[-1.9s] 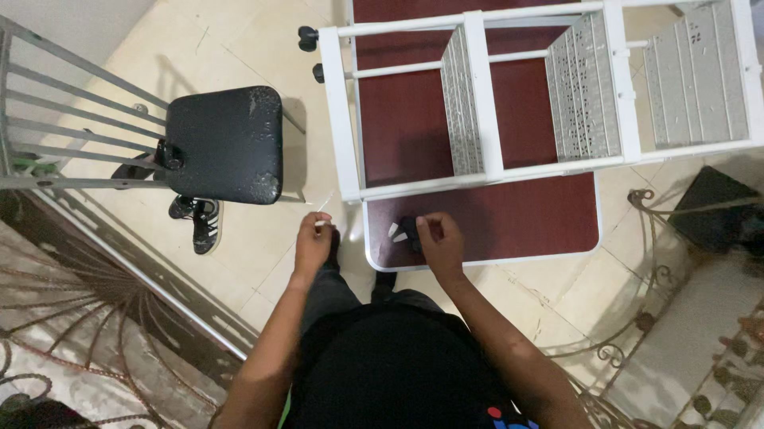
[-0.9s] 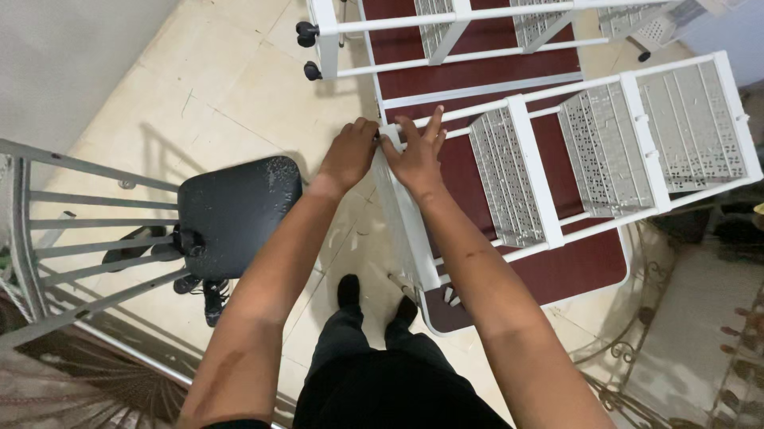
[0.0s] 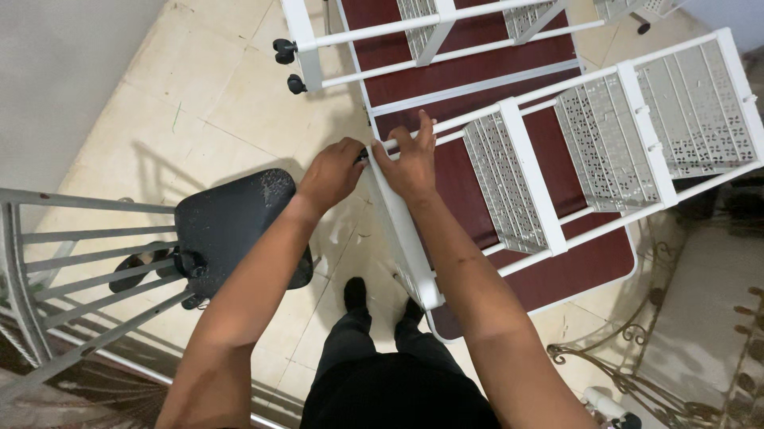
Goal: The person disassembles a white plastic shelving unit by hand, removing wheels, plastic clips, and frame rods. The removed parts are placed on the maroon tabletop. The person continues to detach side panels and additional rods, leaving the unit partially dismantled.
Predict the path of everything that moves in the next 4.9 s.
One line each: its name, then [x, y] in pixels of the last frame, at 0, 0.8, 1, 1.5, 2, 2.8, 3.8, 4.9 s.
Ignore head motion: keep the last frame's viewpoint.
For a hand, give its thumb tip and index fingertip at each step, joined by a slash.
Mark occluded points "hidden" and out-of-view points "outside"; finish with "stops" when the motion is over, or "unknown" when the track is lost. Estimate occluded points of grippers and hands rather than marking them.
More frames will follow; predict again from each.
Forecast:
white plastic shelving unit: [563, 164] [558, 155] [558, 155] [558, 155] [558, 155] [558, 155] [558, 181] [556, 179]
black caster wheel: [362, 154] [352, 242] [396, 297] [456, 327] [452, 298] [452, 294] hidden hidden
black caster wheel: [350, 164] [350, 164] [350, 164] [350, 164] [350, 164] [350, 164] [361, 176] hidden
left hand: [363, 166]/[360, 152] [363, 253]/[350, 233] [405, 311]/[388, 295] [460, 343]/[452, 323] [446, 303]/[435, 291] [427, 307]/[419, 298] [357, 181]/[358, 173] [358, 179]/[357, 175]
right hand: [374, 146]/[391, 137] [402, 186]/[405, 153] [441, 298]/[430, 280] [472, 332]/[467, 317] [471, 301]/[469, 291] [470, 298]/[464, 281] [384, 213]/[396, 199] [384, 212]/[399, 191]

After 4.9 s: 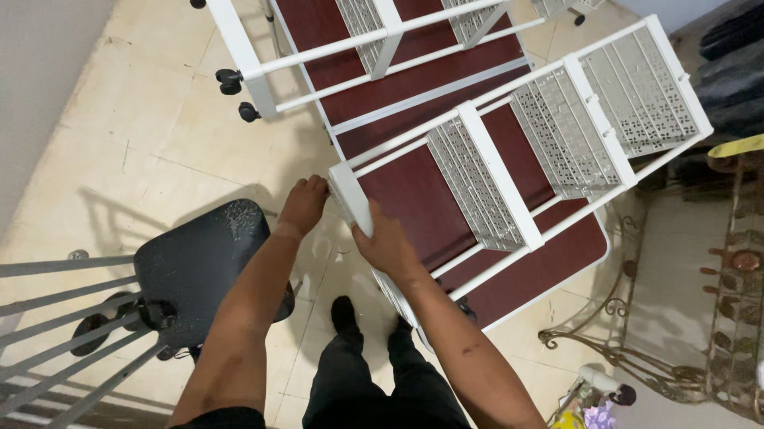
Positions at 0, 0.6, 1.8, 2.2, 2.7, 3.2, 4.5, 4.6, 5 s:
black caster wheel: hidden hidden [419, 348] [420, 327] [437, 325] [428, 332] stops
small white plastic clip: [608, 132] [608, 132] hidden hidden hidden hidden [586, 143] [581, 143] [577, 139]
left hand: [326, 194]/[326, 190] [326, 195]/[326, 189] [431, 367]/[426, 343] [432, 346]/[434, 325] [469, 355]/[465, 339] [620, 282]/[618, 266] [619, 169]/[605, 142] [615, 170]/[603, 142] [600, 171]/[596, 143]
right hand: [354, 225]/[367, 202] [357, 226]/[366, 198] [470, 355]/[466, 340] [491, 374]/[483, 362] [543, 361]/[535, 350] [643, 285]/[633, 277] [587, 141]/[571, 143] [582, 142]/[567, 144] [574, 138]/[560, 141]

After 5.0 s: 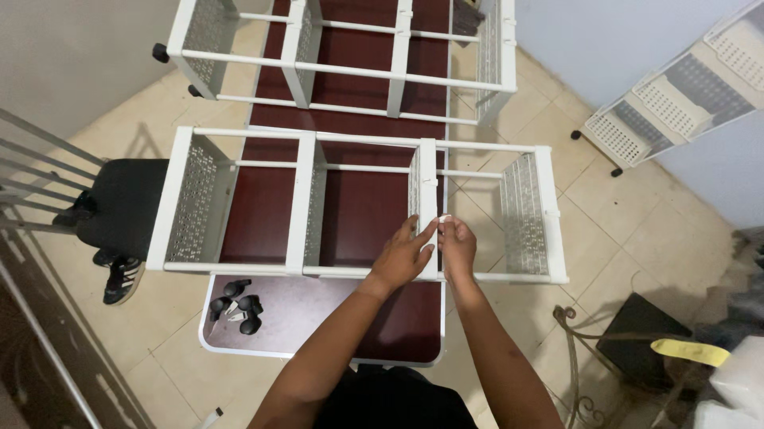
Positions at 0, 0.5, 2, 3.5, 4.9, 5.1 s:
small white plastic clip: [444, 219] [420, 251] [262, 326] [250, 329] stops
small white plastic clip: [429, 180] [429, 180] [429, 180] [432, 176] [378, 262] [336, 293]
left hand: [430, 250]/[435, 220] [401, 273]/[405, 250] [253, 336]/[252, 325] [436, 206]/[420, 172] [371, 270]/[373, 262] [331, 300]/[331, 292]
right hand: [449, 220]/[442, 219] [431, 251]/[430, 245] [282, 346]/[280, 317] [436, 188]/[436, 178] [395, 266]/[395, 257] [357, 298]/[360, 284]

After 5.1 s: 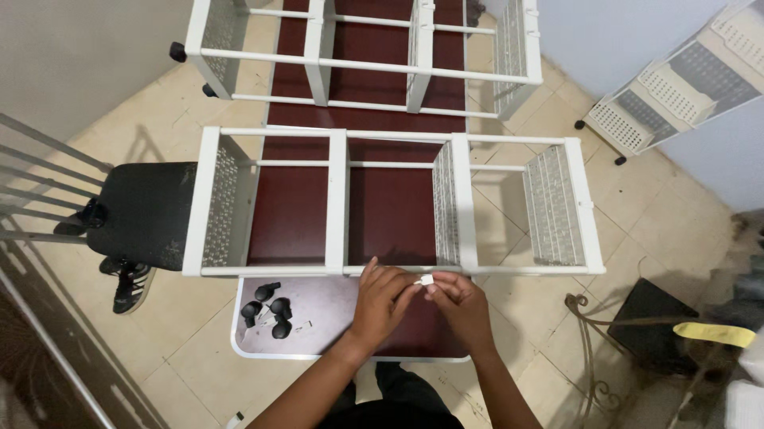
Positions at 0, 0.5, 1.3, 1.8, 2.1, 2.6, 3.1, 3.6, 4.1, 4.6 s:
small white plastic clip: [426, 280] [355, 321] [319, 311] [311, 309] [297, 307] stops
small white plastic clip: [587, 204] [587, 204] [587, 204] [587, 204] [587, 204] [587, 204] [587, 204] [570, 206] [574, 205] [593, 248]
left hand: [416, 287]/[415, 280] [348, 328]/[349, 320] [304, 373]/[311, 363] [302, 375]/[309, 363] [306, 369]/[314, 358] [414, 336]/[421, 327] [573, 234]/[556, 200] [567, 240]/[561, 201] [563, 239]/[568, 202] [577, 266]/[573, 245]
right hand: [432, 286]/[430, 273] [368, 321]/[367, 308] [329, 309]/[331, 304] [321, 310]/[323, 300] [337, 318]/[339, 307] [473, 312]/[473, 307] [589, 209]/[584, 203] [566, 204]/[554, 207] [573, 203]/[561, 212] [589, 247]/[578, 249]

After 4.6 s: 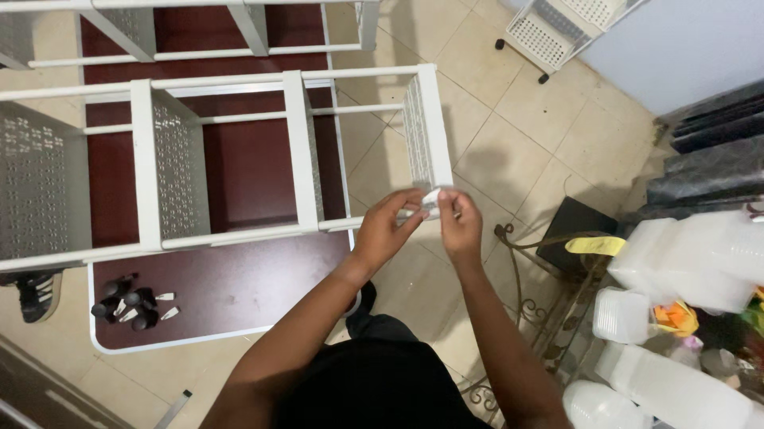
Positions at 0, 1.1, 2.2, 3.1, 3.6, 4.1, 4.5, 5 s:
small white plastic clip: [432, 197] [158, 313] hidden [176, 317] stops
left hand: [421, 218]/[418, 195] [157, 319]/[157, 315] [130, 316]/[134, 311] [300, 265]/[300, 257] [330, 264]/[327, 254] [366, 251]/[371, 237] [334, 211]/[294, 172] [310, 203]/[295, 173]
right hand: [444, 194]/[437, 196] [196, 306]/[192, 297] [237, 307]/[236, 294] outside outside [476, 207]/[472, 186] [444, 188]/[438, 192] [443, 185]/[450, 185]

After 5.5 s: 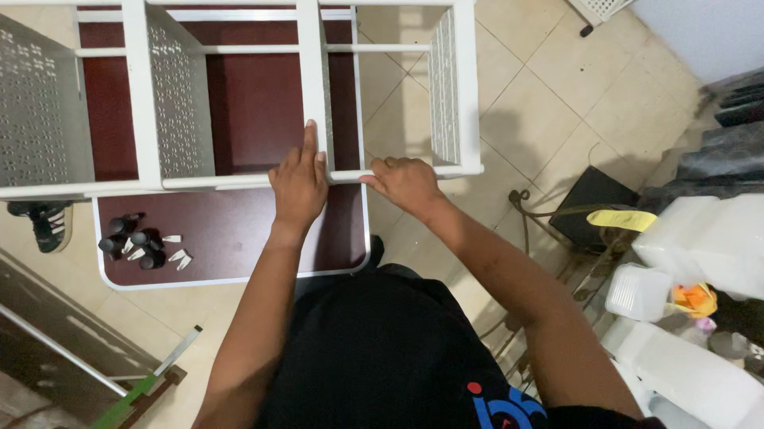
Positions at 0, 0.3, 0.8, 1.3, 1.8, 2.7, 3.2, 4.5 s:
white plastic shelving unit: [227, 89] [233, 89] [226, 90] [219, 95] [214, 110] [224, 107] [216, 107] [203, 112]
short white frame rod: [396, 174] [404, 174] [394, 177] [389, 175] [386, 186] [391, 196] [379, 192] [215, 232]
left hand: [321, 156]/[308, 123] [328, 158]/[315, 124] [328, 158]/[313, 123] [314, 152]/[302, 125] [305, 157]/[299, 134] [403, 199]/[385, 201] [404, 199]/[394, 193] [226, 250]/[213, 231]
right hand: [362, 182]/[382, 173] [368, 170]/[395, 188] [390, 189]/[394, 175] [396, 185]/[405, 171] [397, 199]/[400, 183] [444, 194]/[440, 163] [442, 191]/[437, 159] [255, 245]/[253, 232]

